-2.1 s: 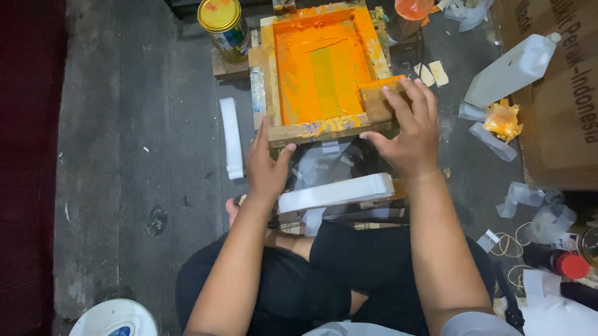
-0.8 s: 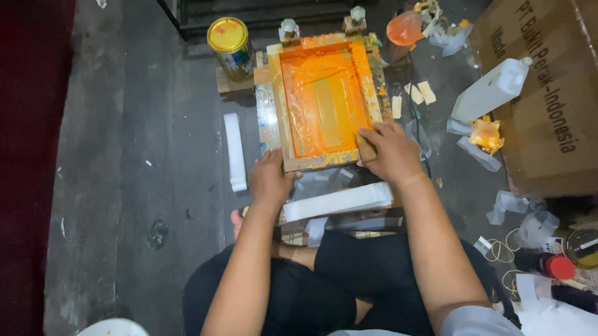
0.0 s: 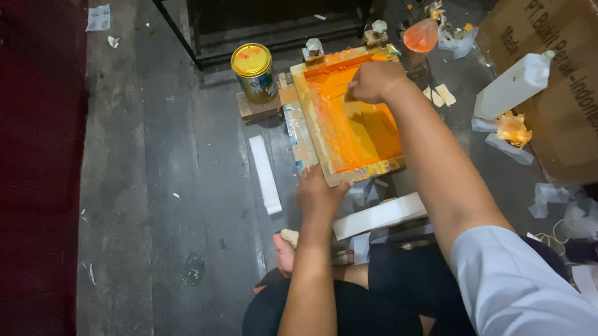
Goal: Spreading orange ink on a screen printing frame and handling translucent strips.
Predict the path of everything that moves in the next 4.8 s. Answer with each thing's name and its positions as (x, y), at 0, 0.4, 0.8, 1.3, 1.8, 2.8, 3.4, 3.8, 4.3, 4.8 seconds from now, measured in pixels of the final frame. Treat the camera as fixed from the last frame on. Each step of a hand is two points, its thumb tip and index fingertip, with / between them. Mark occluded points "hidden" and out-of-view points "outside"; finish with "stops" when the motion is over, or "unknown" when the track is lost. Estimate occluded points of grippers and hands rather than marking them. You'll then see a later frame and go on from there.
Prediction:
small wooden squeegee: (360, 92) (354, 101) (363, 113) (381, 153) (363, 110) (363, 106) (370, 136) (376, 142) (353, 102) (374, 158)
right hand: (354, 93)/(354, 98) (361, 101)/(350, 101) (371, 118)/(353, 107) (380, 155)/(378, 159) (355, 109)/(355, 101) (366, 111)/(357, 108) (375, 142)/(368, 127) (376, 143)/(372, 141) (346, 102)/(352, 97) (386, 167)/(376, 163)

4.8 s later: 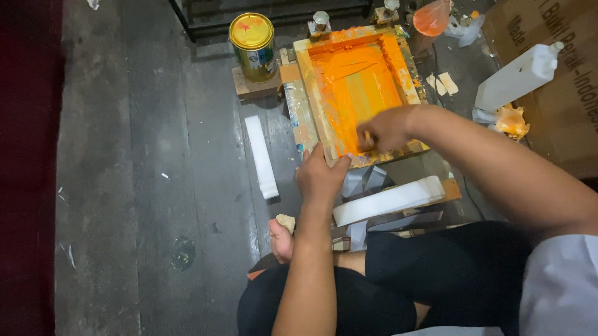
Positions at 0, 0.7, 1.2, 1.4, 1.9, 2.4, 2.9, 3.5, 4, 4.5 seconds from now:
small wooden squeegee: (372, 141) (353, 81) (368, 123) (375, 141) (351, 78) (368, 131) (361, 88) (359, 121) (361, 106) (355, 105)
right hand: (384, 151)/(373, 147) (342, 79)/(346, 75) (364, 130)/(367, 128) (383, 142)/(367, 143) (346, 83)/(344, 72) (367, 142)/(364, 121) (363, 100)/(357, 90) (360, 130)/(357, 114) (367, 111)/(357, 103) (358, 116)/(351, 95)

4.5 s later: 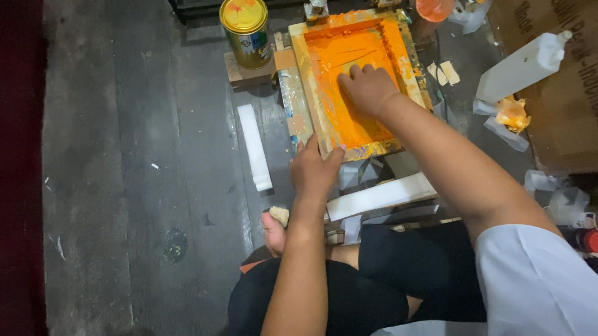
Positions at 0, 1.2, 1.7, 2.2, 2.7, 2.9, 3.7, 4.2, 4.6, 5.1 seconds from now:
small wooden squeegee: (353, 93) (359, 110) (367, 117) (359, 94) (370, 122) (360, 84) (366, 114) (355, 95) (362, 110) (353, 95)
right hand: (356, 106)/(350, 83) (357, 115)/(354, 107) (371, 122)/(356, 115) (354, 103)/(356, 94) (375, 129)/(363, 121) (360, 87)/(355, 81) (375, 118)/(365, 115) (349, 93)/(347, 88) (364, 112)/(355, 109) (349, 94)/(344, 82)

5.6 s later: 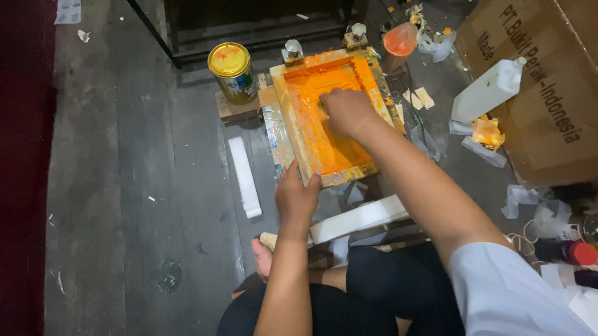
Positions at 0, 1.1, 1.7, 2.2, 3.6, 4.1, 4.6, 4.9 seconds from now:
wooden screen printing frame with orange ink: (334, 117) (344, 119) (353, 115) (361, 104) (367, 101) (366, 102) (365, 104) (360, 106)
small wooden squeegee: (334, 106) (410, 143) (425, 142) (451, 125) (464, 125) (463, 125) (458, 126) (448, 130)
translucent strip: hidden hidden hidden (360, 167) (360, 167) (357, 169) (377, 192) (385, 188)
left hand: (318, 174)/(296, 162) (325, 190)/(296, 158) (324, 189)/(297, 157) (317, 163)/(290, 137) (351, 194)/(350, 173) (345, 192)/(348, 190) (339, 198)/(354, 192) (327, 190)/(331, 185)
right hand: (333, 119)/(331, 112) (403, 157)/(390, 129) (388, 168)/(389, 134) (406, 147)/(417, 110) (407, 136)/(439, 104) (409, 138)/(437, 106) (407, 143)/(433, 108) (404, 150)/(423, 113)

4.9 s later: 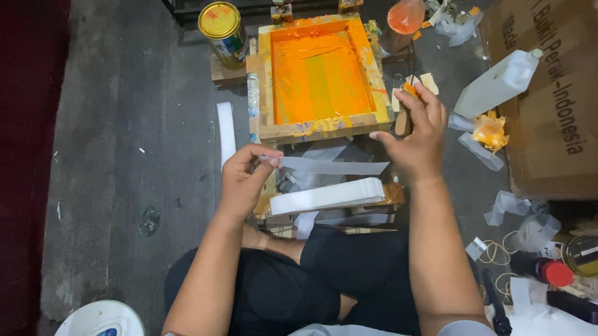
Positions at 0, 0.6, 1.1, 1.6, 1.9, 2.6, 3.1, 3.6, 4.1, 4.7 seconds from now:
wooden screen printing frame with orange ink: (319, 76) (317, 83) (316, 90) (313, 95) stops
small wooden squeegee: (405, 110) (381, 121) (364, 126) (351, 135) (360, 135) stops
translucent strip: (326, 166) (327, 158) (322, 148) (312, 135) (330, 144) (331, 142) (322, 140) (311, 140) (294, 139) (289, 138)
left hand: (276, 162)/(278, 157) (275, 155)/(272, 149) (274, 152)/(270, 146) (271, 154)/(268, 147) (292, 163)/(287, 158) (287, 165)/(281, 155) (275, 161)/(269, 152) (264, 158)/(260, 150) (250, 154)/(246, 145) (242, 151)/(237, 144)
right hand: (375, 132)/(395, 91) (368, 145)/(368, 114) (365, 150)/(354, 124) (327, 168)/(336, 136) (291, 174)/(295, 163) (307, 152)/(314, 159) (323, 141)/(328, 148) (330, 136)/(334, 142) (335, 133)/(336, 139) (340, 132)/(335, 137)

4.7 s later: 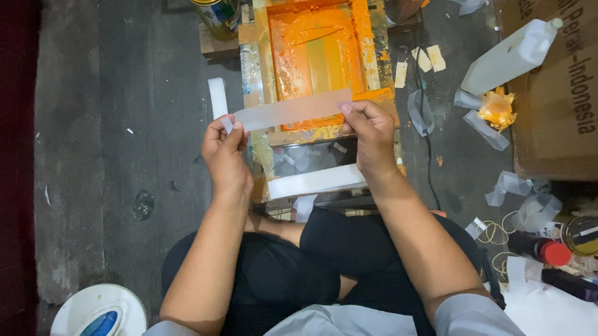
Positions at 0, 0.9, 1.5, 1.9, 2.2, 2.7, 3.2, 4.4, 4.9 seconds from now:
translucent strip: (289, 111) (308, 115) (331, 119) (348, 121) (356, 122) (354, 134) (354, 131) (316, 127) (298, 123)
left hand: (238, 124)/(232, 117) (256, 127)/(251, 120) (279, 133)/(272, 125) (292, 137)/(285, 131) (302, 142)/(295, 135) (312, 150)/(301, 139) (305, 146)/(295, 137) (265, 135)/(259, 126) (248, 132)/(242, 123)
right hand: (345, 104)/(339, 110) (364, 99)/(359, 101) (360, 102)/(356, 100) (338, 114)/(338, 111) (325, 123)/(328, 119) (303, 140)/(309, 134) (314, 133)/(321, 127) (332, 116)/(335, 118) (341, 111)/(341, 112)

